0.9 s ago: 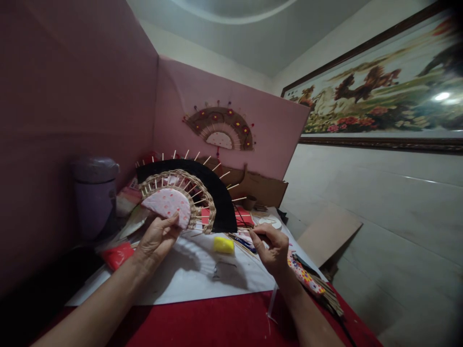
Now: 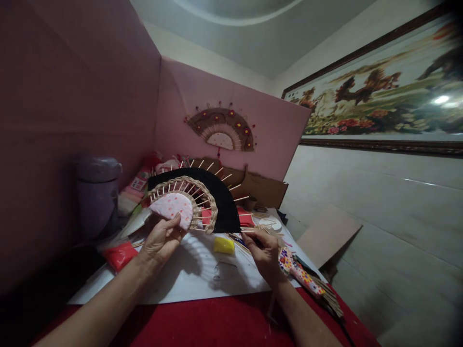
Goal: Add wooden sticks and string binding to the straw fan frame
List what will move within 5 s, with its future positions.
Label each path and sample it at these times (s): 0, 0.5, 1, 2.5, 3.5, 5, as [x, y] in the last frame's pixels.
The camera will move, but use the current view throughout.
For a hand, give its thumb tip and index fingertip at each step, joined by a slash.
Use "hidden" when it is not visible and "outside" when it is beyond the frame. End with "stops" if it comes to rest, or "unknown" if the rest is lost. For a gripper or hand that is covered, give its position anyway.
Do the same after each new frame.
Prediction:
straw fan frame with black band and pink center: [192, 200] [191, 200] [196, 202] [196, 206] [202, 216] [206, 225]
black yarn: [242, 234] [244, 227] [244, 236] [246, 237] [246, 249] [251, 232]
left hand: [180, 216]/[177, 205] [180, 216]/[177, 204] [183, 218]/[180, 205] [184, 218]/[183, 209] [185, 218]/[190, 205] [187, 220]/[188, 209]
right hand: [245, 236]/[241, 238] [256, 232]/[254, 231] [246, 238]/[242, 237] [254, 228]/[255, 230] [254, 227]/[255, 233] [267, 218]/[265, 220]

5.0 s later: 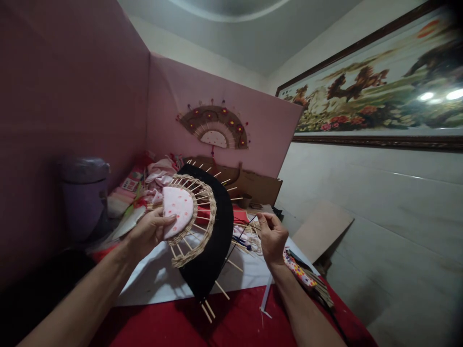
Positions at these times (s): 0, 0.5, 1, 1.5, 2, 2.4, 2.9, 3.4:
straw fan frame with black band and pink center: [198, 224] [197, 227] [199, 228] [204, 232] [200, 240] [196, 244] [193, 245] [190, 247]
left hand: [179, 220]/[180, 209] [178, 219]/[181, 208] [176, 217]/[184, 209] [181, 222]/[190, 212] [180, 225]/[189, 220] [178, 225]/[187, 220] [176, 224]/[186, 219] [174, 223]/[186, 211]
right hand: [259, 214]/[258, 217] [266, 214]/[265, 216] [249, 220]/[248, 224] [241, 225]/[239, 234] [253, 219]/[250, 219] [255, 218]/[251, 213] [245, 223]/[240, 225] [252, 215]/[250, 219]

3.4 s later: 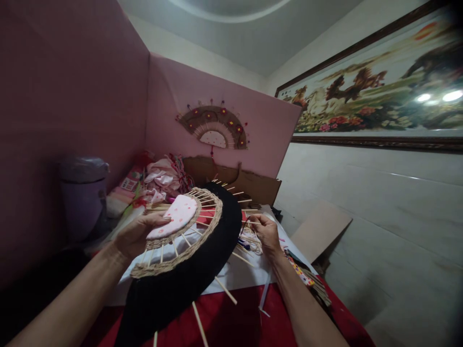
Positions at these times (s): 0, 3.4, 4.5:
straw fan frame with black band and pink center: [190, 247] [171, 274] [170, 271]
black yarn: [244, 227] [252, 235] [253, 234]
left hand: [173, 223]/[185, 210] [157, 238]/[182, 229] [153, 236]/[182, 227]

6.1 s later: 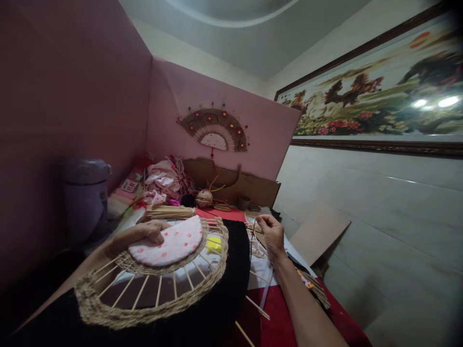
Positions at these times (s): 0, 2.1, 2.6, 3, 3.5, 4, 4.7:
straw fan frame with black band and pink center: hidden [186, 267] [198, 253] [216, 199] [203, 185] [204, 192] [206, 185]
black yarn: [253, 231] hidden hidden hidden [181, 286] [196, 278] [196, 281]

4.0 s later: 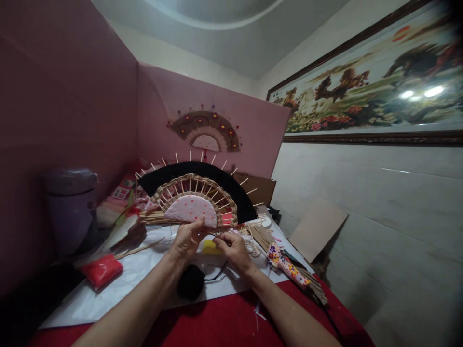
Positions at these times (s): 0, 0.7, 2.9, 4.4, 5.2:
straw fan frame with black band and pink center: [195, 195] [196, 188] [232, 191] [227, 197] [243, 196]
black yarn: [191, 282] [190, 286] [224, 231] [217, 244] [203, 241]
left hand: [206, 218]/[204, 220] [208, 211]/[208, 211] [247, 273]/[258, 271] [211, 215]/[212, 207] [190, 216]/[189, 206]
right hand: [216, 239]/[215, 247] [218, 235]/[221, 224] [251, 213]/[233, 216] [243, 219]/[239, 217] [251, 220]/[251, 214]

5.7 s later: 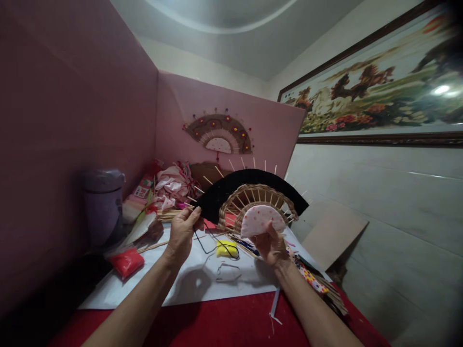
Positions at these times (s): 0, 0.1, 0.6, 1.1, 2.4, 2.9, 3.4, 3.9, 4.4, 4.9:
straw fan frame with black band and pink center: [253, 200] [255, 205] [264, 203] stops
left hand: [204, 208]/[201, 214] [207, 211]/[204, 218] [211, 216]/[210, 225] [210, 216]/[210, 216] [205, 217]/[201, 222] [203, 215]/[202, 219] [203, 218]/[204, 220] [206, 220]/[208, 219] [204, 221]/[208, 218] [205, 219]/[204, 220]

